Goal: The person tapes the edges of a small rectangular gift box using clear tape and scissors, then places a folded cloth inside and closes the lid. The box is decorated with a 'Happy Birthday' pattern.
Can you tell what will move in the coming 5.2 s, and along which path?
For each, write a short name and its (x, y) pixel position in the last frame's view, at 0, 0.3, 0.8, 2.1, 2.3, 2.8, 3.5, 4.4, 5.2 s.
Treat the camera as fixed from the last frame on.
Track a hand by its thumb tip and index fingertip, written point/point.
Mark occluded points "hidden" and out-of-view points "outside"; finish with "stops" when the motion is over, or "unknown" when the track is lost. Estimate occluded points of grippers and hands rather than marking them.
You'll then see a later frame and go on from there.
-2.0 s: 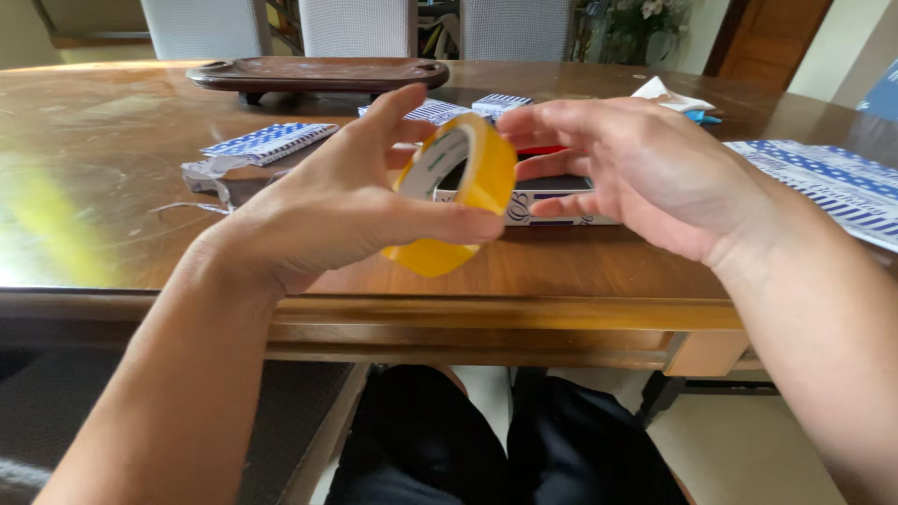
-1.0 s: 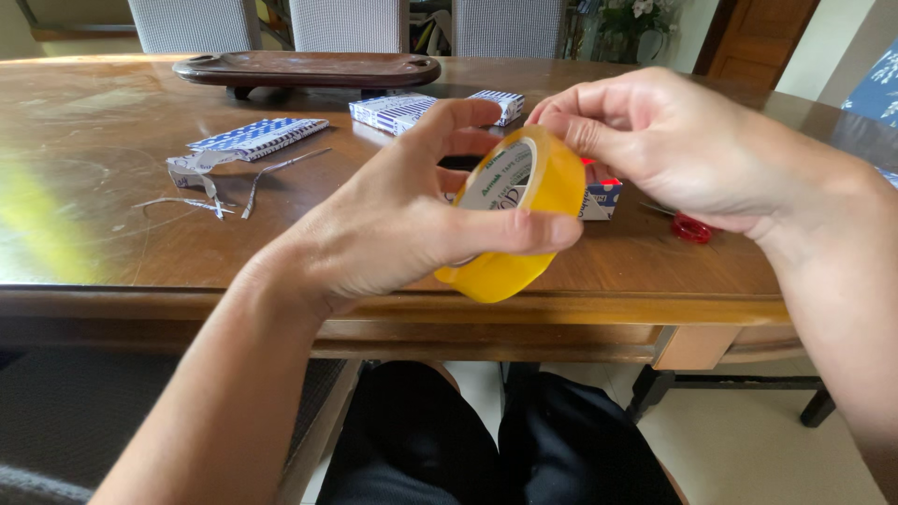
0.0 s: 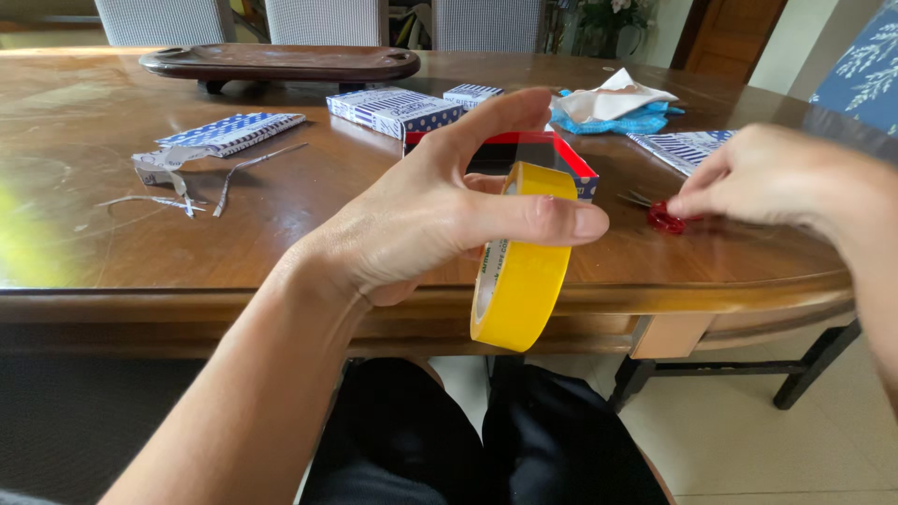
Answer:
yellowish roll of clear tape: (523, 258) (523, 261) (525, 272) (308, 234) stops
small red-handled scissors: (665, 215) (689, 189) (644, 172) (659, 213) stops
left hand: (586, 224)/(547, 102) (581, 228)/(547, 102) (591, 262)/(580, 111) (499, 223)/(495, 37) (491, 215)/(494, 52) (457, 217)/(474, 201) (465, 227)/(484, 217) (460, 233)/(480, 225) (459, 231)/(481, 223)
right hand: (674, 211)/(685, 209) (680, 189)/(689, 191) (669, 157)/(670, 226) (592, 69)/(557, 101) (555, 107)/(540, 114) (579, 206)/(600, 138) (581, 196)/(549, 157) (521, 201)/(542, 220) (518, 222)/(542, 222)

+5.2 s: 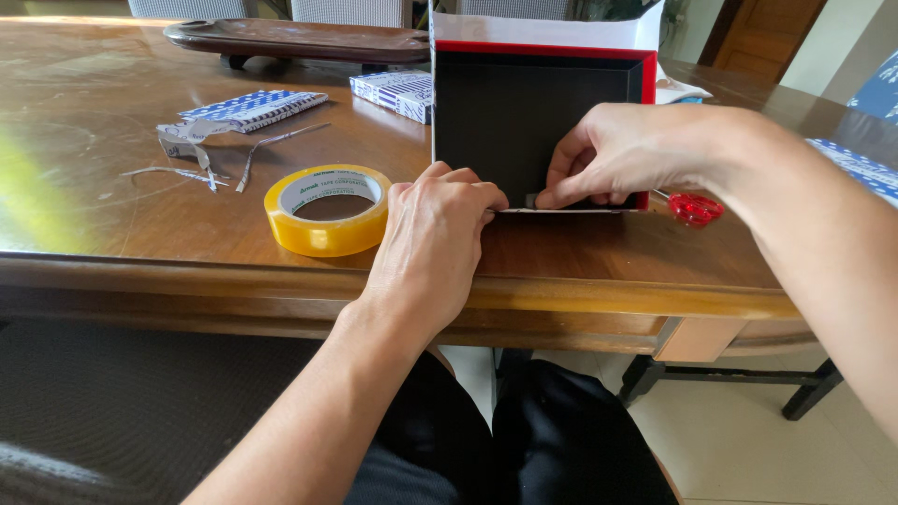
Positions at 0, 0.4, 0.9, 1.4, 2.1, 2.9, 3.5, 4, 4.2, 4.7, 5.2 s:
yellowish roll of clear tape: (328, 209) (328, 209) (328, 209) (328, 209) (354, 196) (549, 235) (596, 272) (577, 266) (573, 267) (591, 283) (564, 290)
small red-handled scissors: (690, 208) (690, 208) (690, 208) (690, 208) (690, 208) (690, 208) (690, 208) (694, 210) (724, 185) (686, 161) (676, 176)
open red box with birthday wrapping paper: (542, 126) (539, 124) (535, 122) (529, 156) (558, 152) stops
left hand: (478, 212)/(502, 205) (483, 206)/(504, 200) (468, 211)/(491, 193) (525, 186)/(489, 186) (383, 244)/(353, 133) (588, 230)/(541, 168) (652, 239)/(605, 129) (621, 225)/(576, 106) (628, 227)/(587, 110) (658, 255)/(616, 102) (634, 283)/(601, 88)
right hand: (539, 207)/(563, 209) (549, 216)/(539, 198) (559, 204)/(548, 198) (555, 191)/(563, 187) (586, 135)/(565, 119) (585, 92)/(568, 84) (626, 113)/(603, 117) (716, 214)/(710, 205) (711, 192)/(716, 190) (717, 146)/(705, 221) (673, 193)/(674, 231)

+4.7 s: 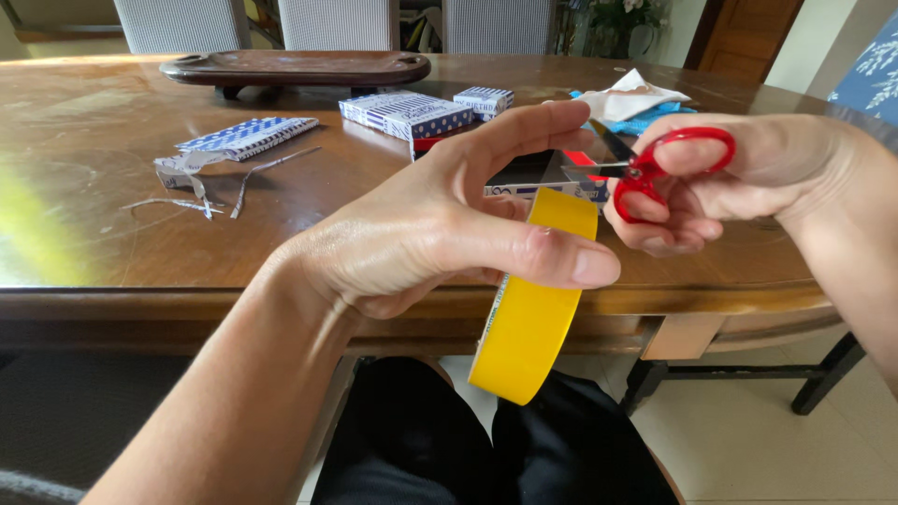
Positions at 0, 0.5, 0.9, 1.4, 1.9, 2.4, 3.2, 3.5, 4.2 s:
yellowish roll of clear tape: (535, 297) (517, 305) (321, 234) (338, 230) (318, 230) (307, 235) stops
small red-handled scissors: (645, 171) (636, 185) (684, 205) (687, 190) (685, 198) (640, 195) (717, 227) (717, 227) hidden
open red box with birthday wrapping paper: (514, 174) (514, 174) (514, 174) (514, 174) (514, 174) (514, 174) (514, 174) (495, 188) (519, 180)
left hand: (598, 267)/(575, 120) (584, 293)/(560, 108) (385, 241)/(380, 115) (396, 253)/(369, 152) (399, 228)/(360, 114) (575, 113)/(574, 118) (487, 150)/(453, 97) (450, 220)/(451, 209) (462, 262)/(486, 239)
right hand: (675, 155)/(675, 226) (641, 200)/(646, 236) (686, 217)/(701, 212) (683, 203)/(703, 197) (693, 195)/(701, 199) (661, 230)/(679, 194) (531, 101)/(531, 107) (532, 203)/(535, 139) (540, 243)/(522, 179)

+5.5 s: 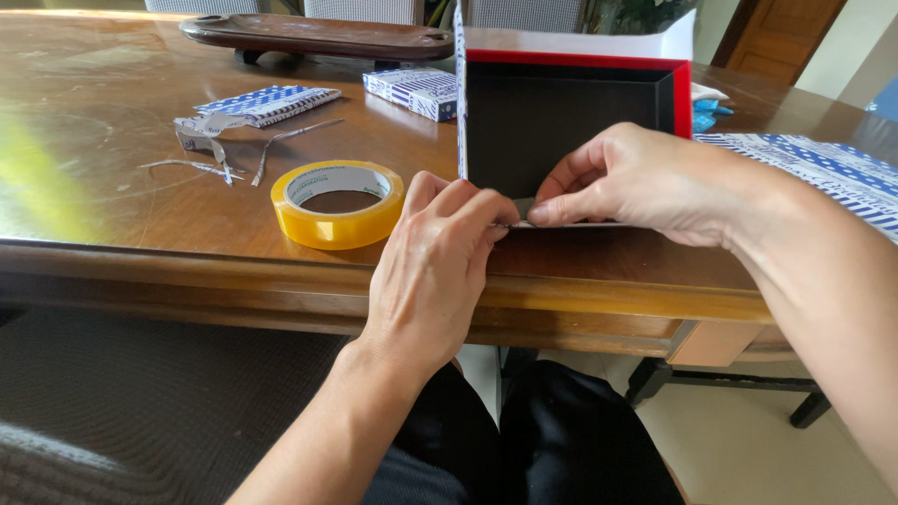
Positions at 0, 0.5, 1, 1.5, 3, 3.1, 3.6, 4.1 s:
open red box with birthday wrapping paper: (574, 137) (571, 137) (563, 142) (550, 159) (541, 173) (539, 178) (643, 111) (622, 68)
left hand: (492, 235)/(512, 219) (491, 232)/(498, 208) (492, 225)/(502, 204) (521, 209)/(505, 201) (513, 217)/(505, 206) (515, 228)/(508, 205) (629, 112)/(594, 105) (508, 55)/(518, 21)
right hand: (529, 215)/(539, 217) (531, 212)/(539, 212) (541, 237)/(522, 222) (539, 222)/(543, 213) (542, 225)/(547, 218) (551, 227)/(561, 218) (670, 81)/(648, 83) (718, 65)/(732, 16)

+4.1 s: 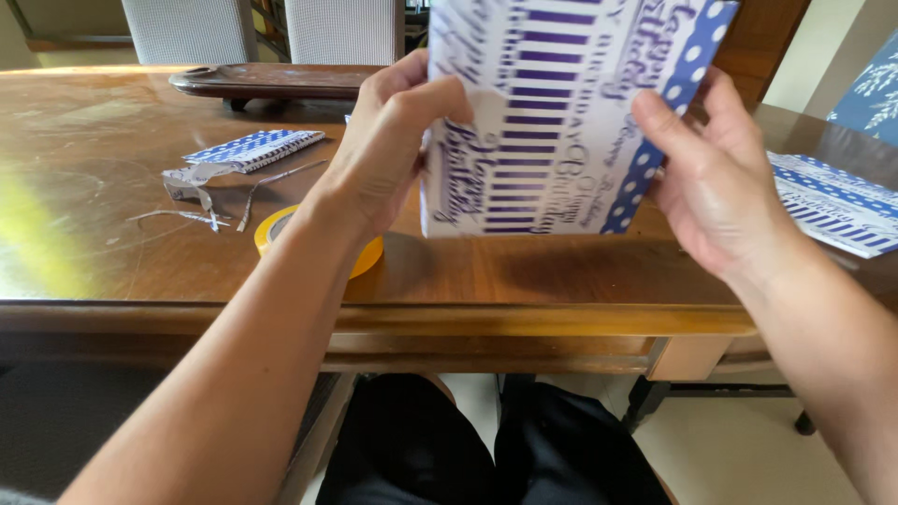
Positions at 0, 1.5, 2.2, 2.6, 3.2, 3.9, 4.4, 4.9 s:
open red box with birthday wrapping paper: (561, 119) (529, 205) (523, 209) (523, 203) (527, 203) (498, 206) (500, 204) (502, 190)
left hand: (463, 110)/(472, 78) (441, 221)/(448, 206) (459, 241)/(442, 197) (466, 239)/(445, 236) (465, 240)/(465, 228) (613, 310)/(580, 280) (680, 337)/(559, 251) (634, 326)/(544, 291)
right hand: (648, 110)/(660, 65) (641, 222)/(617, 207) (598, 229)/(612, 226) (587, 235)/(617, 227) (594, 237)/(617, 229) (561, 235)/(573, 241) (547, 223)/(589, 245) (548, 219)/(592, 242)

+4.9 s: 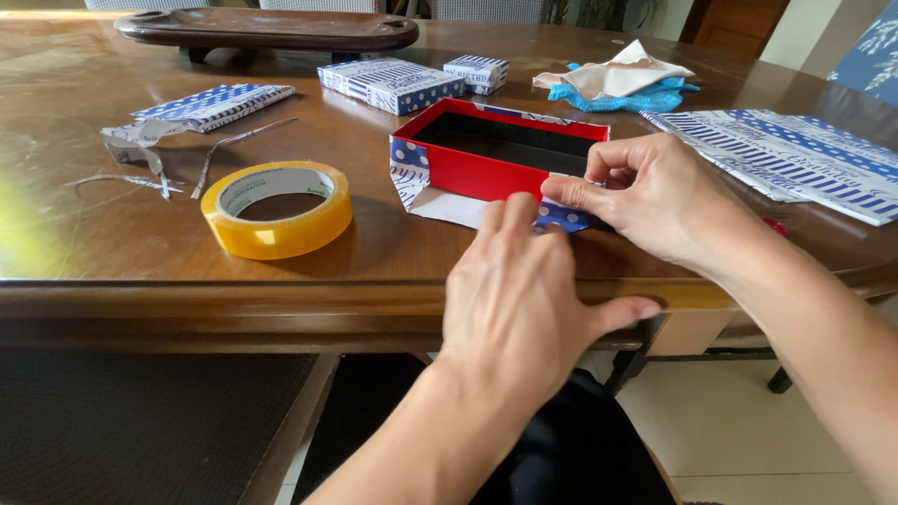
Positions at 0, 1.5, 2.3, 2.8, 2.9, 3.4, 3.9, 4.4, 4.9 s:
yellowish roll of clear tape: (276, 209) (276, 209) (276, 209) (448, 183) (495, 198) (533, 211) (574, 254) (627, 404) (619, 419)
open red box with birthday wrapping paper: (501, 157) (511, 181) (508, 162) (516, 174) stops
left hand: (650, 315)/(547, 273) (467, 232)/(454, 242) (394, 218)/(394, 152) (477, 226)/(395, 89) (528, 258)/(444, 85) (574, 303)/(476, 78) (632, 334)/(514, 125) (732, 329)/(563, 156) (689, 352)/(600, 176)
right hand: (552, 191)/(600, 218) (603, 232)/(601, 231) (587, 207)/(590, 199) (573, 121)/(528, 123) (589, 93)/(534, 106) (603, 87)/(551, 107) (597, 133)/(555, 133) (623, 114)/(586, 127) (751, 220)/(704, 201)

